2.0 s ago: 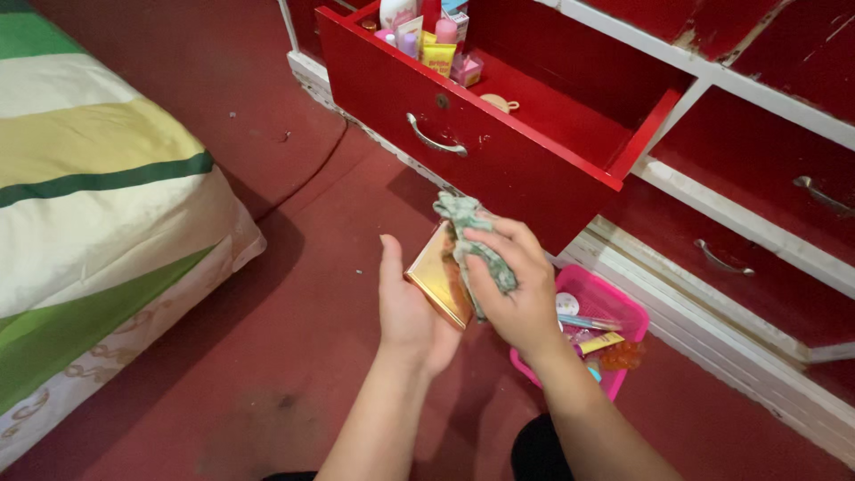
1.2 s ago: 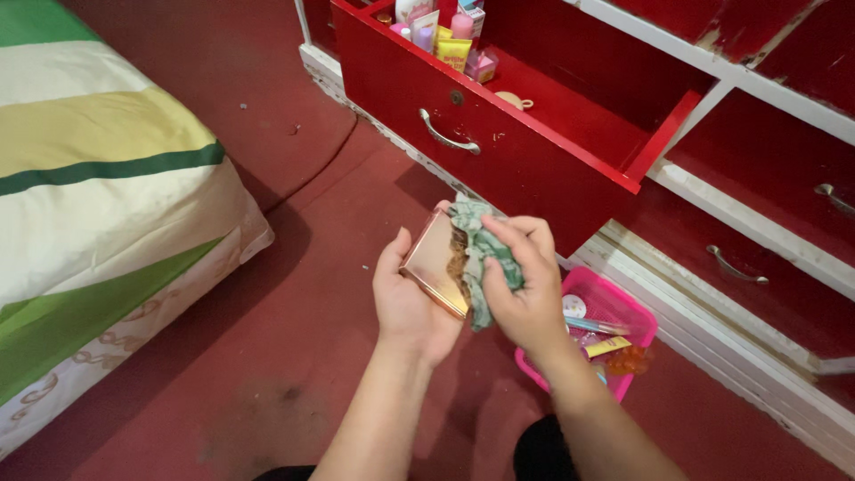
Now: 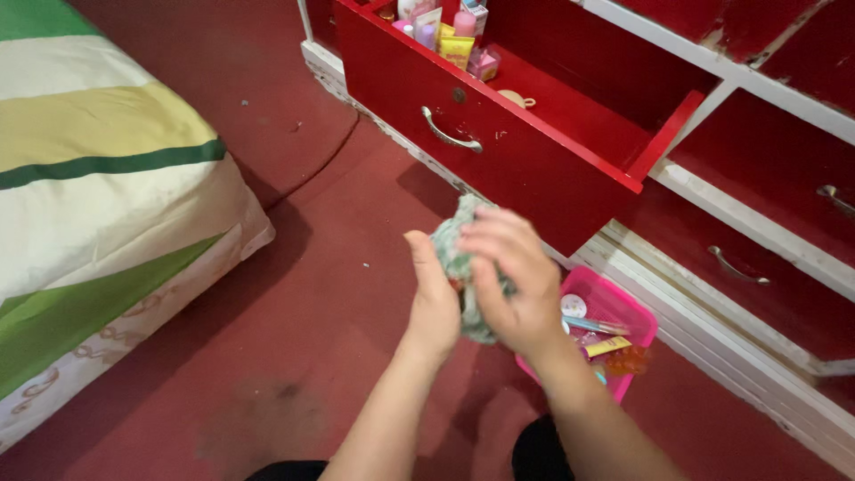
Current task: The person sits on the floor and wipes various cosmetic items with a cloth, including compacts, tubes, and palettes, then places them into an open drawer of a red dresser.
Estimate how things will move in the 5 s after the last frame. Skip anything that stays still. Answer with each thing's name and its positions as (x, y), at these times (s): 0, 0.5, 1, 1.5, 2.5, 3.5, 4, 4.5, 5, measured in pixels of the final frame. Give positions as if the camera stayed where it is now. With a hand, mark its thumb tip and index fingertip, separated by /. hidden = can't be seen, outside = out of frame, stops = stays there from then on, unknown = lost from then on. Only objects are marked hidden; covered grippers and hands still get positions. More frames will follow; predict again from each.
green checked cloth: (468, 265) (457, 258) (505, 278) (566, 249) (467, 235) (480, 264) (468, 269) (501, 252) (476, 290)
square rose-gold makeup palette: (456, 282) (436, 248) (454, 252) (447, 257) hidden (445, 247) (449, 251) (453, 255) (435, 244)
left hand: (408, 235)/(481, 228) (371, 225)/(467, 218) (388, 236)/(424, 236) (388, 230)/(447, 198) (407, 225)/(463, 209) (413, 224)/(444, 194) (496, 281)/(464, 213) (440, 240)/(447, 204) (431, 234)/(414, 206)
right hand: (471, 257)/(462, 241) (448, 300)/(442, 272) (486, 268)/(509, 244) (584, 234)/(599, 204) (443, 264)/(434, 231) (463, 299)/(451, 282) (482, 272)/(458, 255) (526, 211)/(509, 186) (486, 264)/(477, 234)

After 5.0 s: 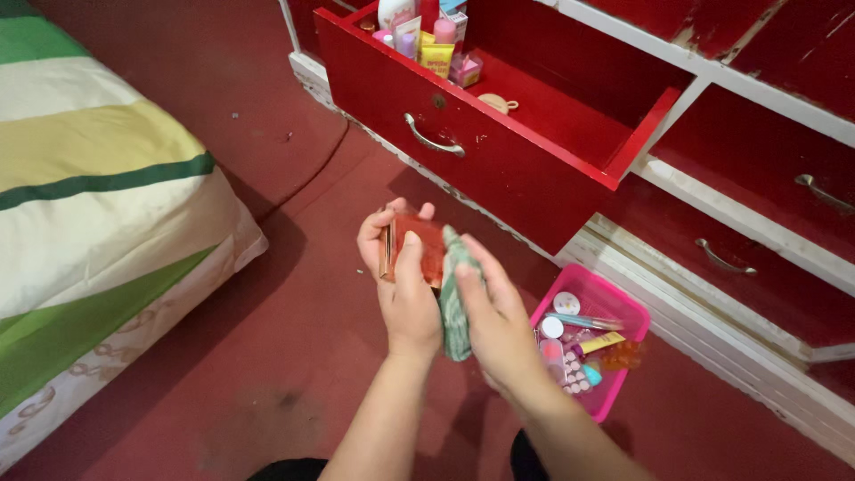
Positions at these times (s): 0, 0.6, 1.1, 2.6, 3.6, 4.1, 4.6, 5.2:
green checked cloth: (457, 294) (579, 198) (552, 104) (528, 110) (573, 361) (556, 362) (561, 333) (498, 256)
square rose-gold makeup palette: (415, 250) (513, 130) (513, 70) (460, 103) (460, 103) (460, 103) (460, 103) hidden
small pink jar with white lid: (550, 327) (550, 327) (550, 327) (550, 327) (550, 327) (551, 322) (545, 285) (510, 282)
round beige compact with loop: (493, 103) (493, 103) (493, 103) (494, 83) (493, 91) stops
left hand: (410, 240)/(392, 213) (469, 127)/(457, 112) (430, 63)/(433, 59) (476, 102)/(489, 101) (503, 320)/(505, 319) (505, 325)/(507, 324) (534, 279)/(530, 279) (492, 259)/(493, 245)
right hand: (466, 267)/(457, 239) (552, 133)/(547, 139) (535, 64)/(529, 75) (504, 63)/(513, 70) (556, 319)/(564, 317) (544, 331)/(557, 320) (552, 300)/(559, 290) (500, 271)/(502, 248)

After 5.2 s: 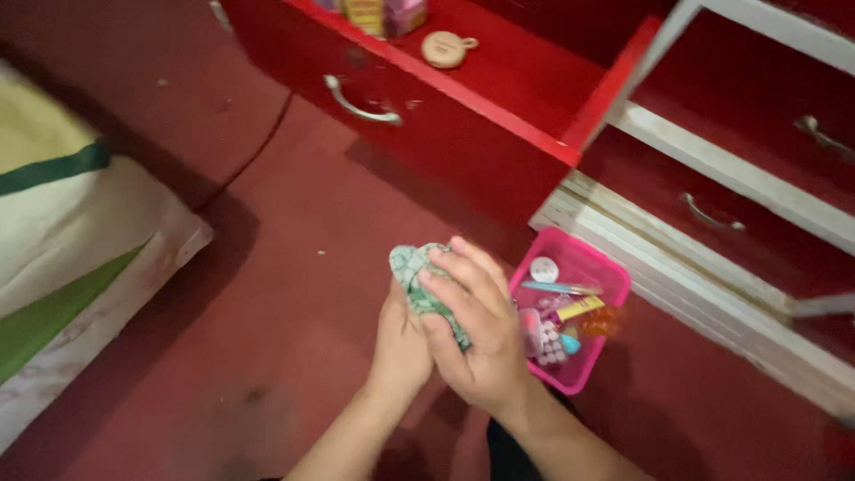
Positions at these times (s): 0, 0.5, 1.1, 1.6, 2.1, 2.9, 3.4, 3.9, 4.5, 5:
green checked cloth: (430, 285) (399, 309) (394, 314) (387, 304) (367, 311) (361, 290) (444, 254) (416, 259) (413, 268) (407, 270)
small pink jar with white lid: (460, 293) (362, 334) (356, 314) (347, 300) (359, 288) (330, 277) (373, 293) (356, 282) (354, 282) (348, 280)
left hand: (431, 278)/(436, 254) (332, 314)/(358, 266) (327, 287)/(383, 279) (316, 279)/(381, 281) (313, 263)/(384, 263) (317, 272)/(353, 230) (323, 282)/(356, 241) (316, 278)/(352, 233) (308, 275)/(347, 228) (307, 270)/(347, 229)
right hand: (434, 304)/(434, 274) (412, 235)/(366, 252) (398, 271)/(396, 252) (380, 277)/(391, 236) (348, 345)/(380, 249) (342, 287)/(363, 227) (465, 195)/(431, 188) (409, 237)/(426, 195) (408, 240)/(415, 197) (403, 240)/(408, 198)

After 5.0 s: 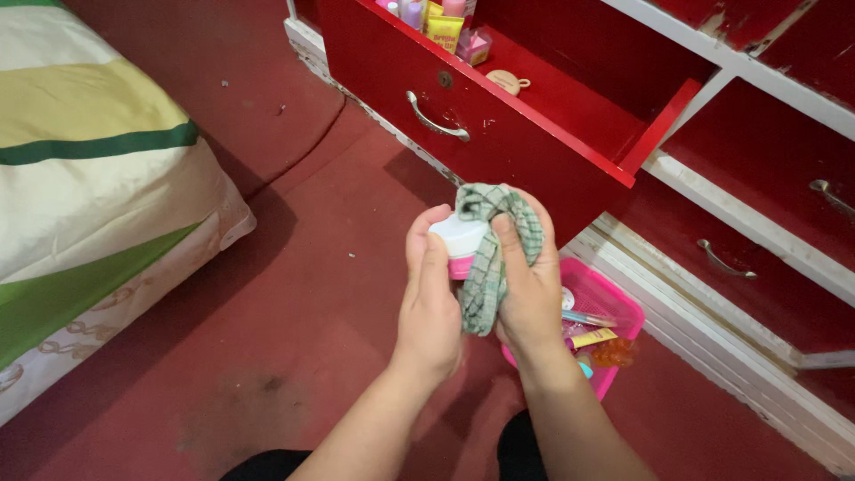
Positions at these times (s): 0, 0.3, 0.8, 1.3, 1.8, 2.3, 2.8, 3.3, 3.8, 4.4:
green checked cloth: (497, 249) (484, 254) (483, 258) (489, 257) (570, 227) (494, 262) (558, 230) (525, 236) (503, 270) (508, 267)
small pink jar with white lid: (458, 244) (449, 237) (443, 240) (457, 236) (474, 228) (482, 239) (489, 251) (484, 271) (485, 257) (486, 241)
left hand: (425, 232)/(453, 208) (408, 225)/(472, 224) (400, 220)/(467, 216) (417, 221)/(479, 218) (475, 235)/(451, 197) (495, 285)/(487, 224) (504, 286)/(481, 218) (516, 296)/(500, 238) (509, 293)/(484, 244) (486, 249)/(473, 226)
right hand: (503, 221)/(504, 190) (452, 267)/(484, 196) (456, 278)/(472, 207) (477, 255)/(487, 203) (632, 208)/(613, 172) (492, 239)/(509, 197) (602, 187)/(565, 178) (539, 207)/(520, 196) (488, 259)/(502, 218) (534, 244)/(520, 211)

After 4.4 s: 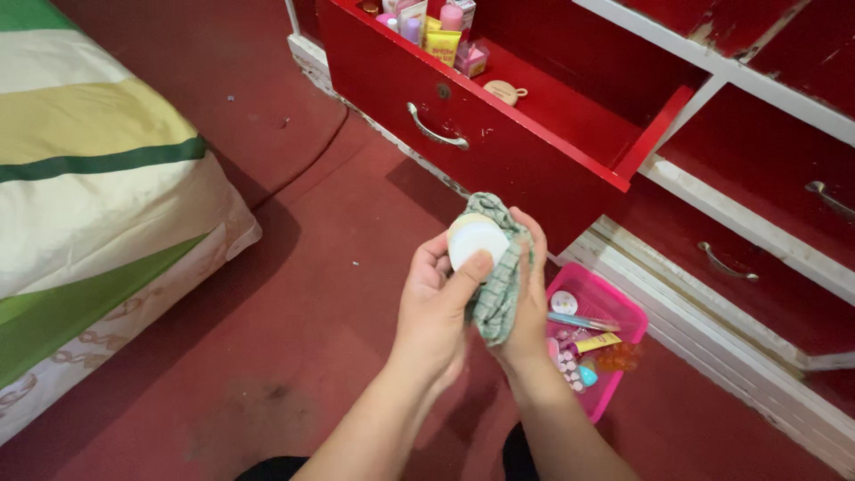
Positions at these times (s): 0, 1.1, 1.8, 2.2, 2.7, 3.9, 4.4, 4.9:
green checked cloth: (500, 270) (607, 108) (503, 106) (496, 116) (525, 58) (467, 189) (493, 203) (504, 269)
small pink jar with white lid: (477, 244) (572, 41) (477, 62) (471, 74) (459, 33) (459, 33) (459, 33) hidden
left hand: (477, 253)/(466, 231) (494, 142)/(504, 119) (417, 99)/(441, 81) (412, 105)/(434, 92) (416, 108)/(435, 98) (459, 151)/(472, 148) (501, 169)/(495, 164) (492, 247)/(502, 232)
right hand: (524, 246)/(510, 216) (572, 68)/(575, 40) (472, 80)/(484, 62) (467, 86)/(480, 78) (495, 18)/(502, 13) (468, 146)/(469, 123) (493, 214)/(486, 155) (509, 273)/(475, 235)

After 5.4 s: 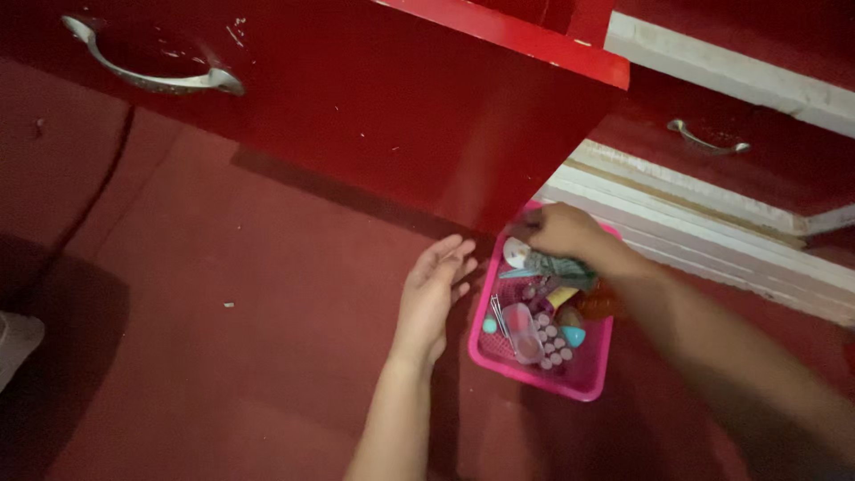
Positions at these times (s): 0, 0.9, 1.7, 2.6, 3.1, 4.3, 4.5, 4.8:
green checked cloth: (561, 269) (541, 343) (270, 440) (413, 237) (409, 239) (311, 386) (309, 406) (334, 370)
flat round white compact: (517, 251) (477, 285) hidden (258, 355) (231, 384) (285, 362) (263, 352) (279, 359)
left hand: (455, 256)/(460, 239) (436, 277)/(465, 270) (193, 376)/(255, 264) (208, 351)/(237, 327) (139, 373)/(193, 297) (237, 332)/(290, 254) (191, 342)/(245, 257) (214, 328)/(274, 254)
right hand: (514, 240)/(522, 236) (481, 326)/(479, 261) outside/(204, 467) (449, 181)/(431, 148) (449, 192)/(426, 137) (302, 393)/(267, 381) (308, 428)/(277, 423) (308, 372)/(280, 352)

